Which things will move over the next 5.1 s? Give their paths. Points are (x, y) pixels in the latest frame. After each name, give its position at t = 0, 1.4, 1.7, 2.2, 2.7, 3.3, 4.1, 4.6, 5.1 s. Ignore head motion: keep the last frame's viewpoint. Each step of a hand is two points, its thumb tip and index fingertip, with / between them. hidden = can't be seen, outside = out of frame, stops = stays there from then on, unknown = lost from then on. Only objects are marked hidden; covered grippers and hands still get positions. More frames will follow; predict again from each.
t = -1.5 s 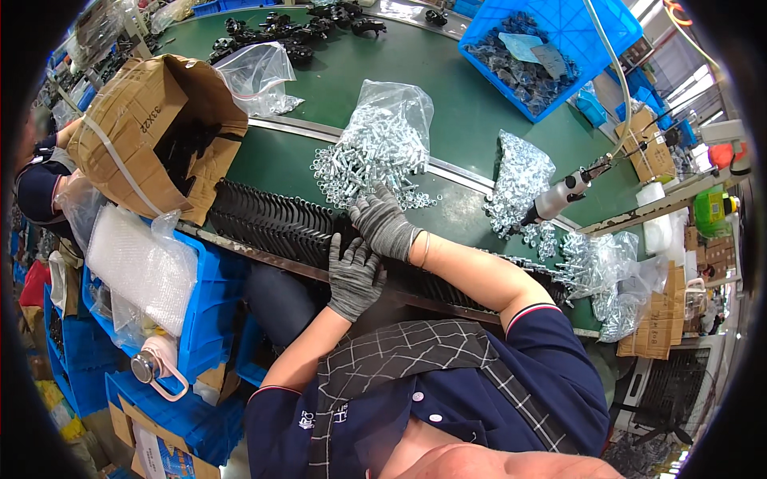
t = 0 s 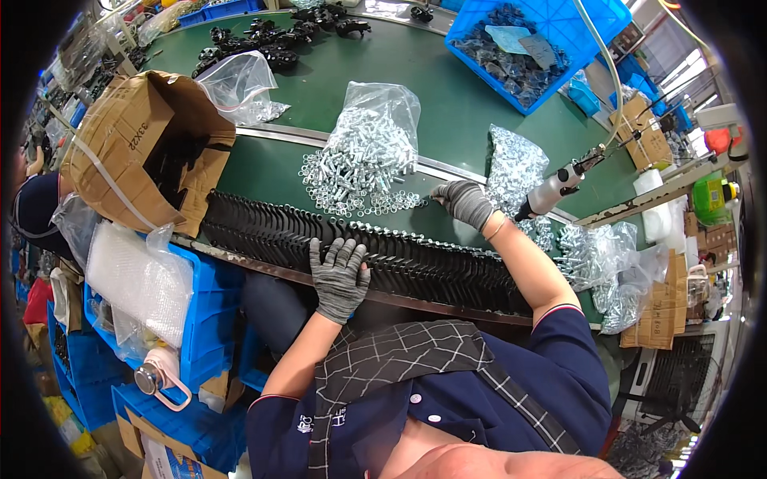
small silver metal sleeve: (427, 199) (344, 222) (345, 223) (346, 223) (345, 222) (343, 224) hidden hidden hidden
right hand: (435, 198)/(432, 194) (342, 228)/(344, 222) (347, 227)/(348, 220) (348, 231)/(348, 224) (347, 227)/(347, 221) (346, 227)/(347, 218) (342, 227)/(343, 208) (345, 226)/(343, 206) (338, 228)/(338, 205)

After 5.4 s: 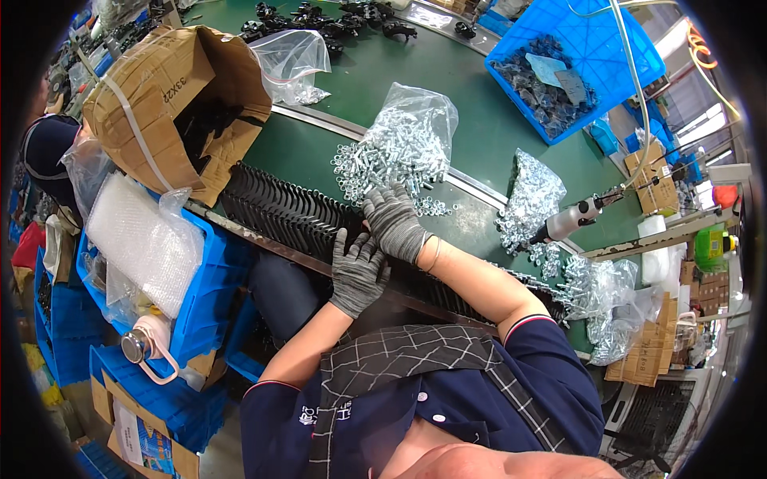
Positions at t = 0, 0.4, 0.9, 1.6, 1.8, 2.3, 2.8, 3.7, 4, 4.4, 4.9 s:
small silver metal sleeve: hidden hidden (459, 203) (455, 206) (427, 202) (362, 217) hidden hidden hidden hidden hidden
left hand: (387, 266)/(382, 246) (382, 263)/(376, 243) (377, 260)/(375, 243) (377, 261)/(377, 244) (378, 261)/(375, 242) (381, 266)/(376, 244) (381, 267)/(375, 244) (374, 260)/(367, 239) (370, 260)/(368, 243) stops
right hand: (361, 222)/(368, 202) (421, 192)/(431, 187) (462, 203)/(463, 200) (456, 209)/(460, 209) (428, 205)/(432, 203) (363, 222)/(364, 212) (358, 220)/(364, 200) (399, 205)/(397, 199) (429, 192)/(418, 189) (455, 215)/(453, 213) (454, 214)/(457, 211)

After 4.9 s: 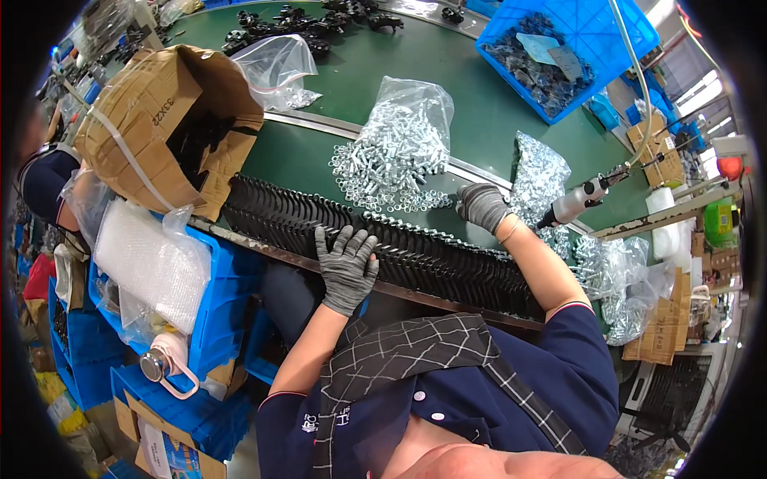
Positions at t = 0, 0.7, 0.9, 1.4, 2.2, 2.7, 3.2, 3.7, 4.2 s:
small silver metal sleeve: (458, 201) (351, 212) (349, 214) (350, 217) hidden hidden hidden hidden hidden
small silver metal sleeve: hidden hidden hidden hidden hidden (397, 195) (393, 201) (347, 211) (343, 213)
right hand: (458, 204)/(461, 200) (356, 217)/(355, 207) (352, 214)/(354, 202) (349, 217)/(351, 194) (411, 177)/(419, 178) (412, 197)/(406, 191) (398, 206)/(398, 202) (351, 215)/(352, 208) (345, 215)/(348, 201)

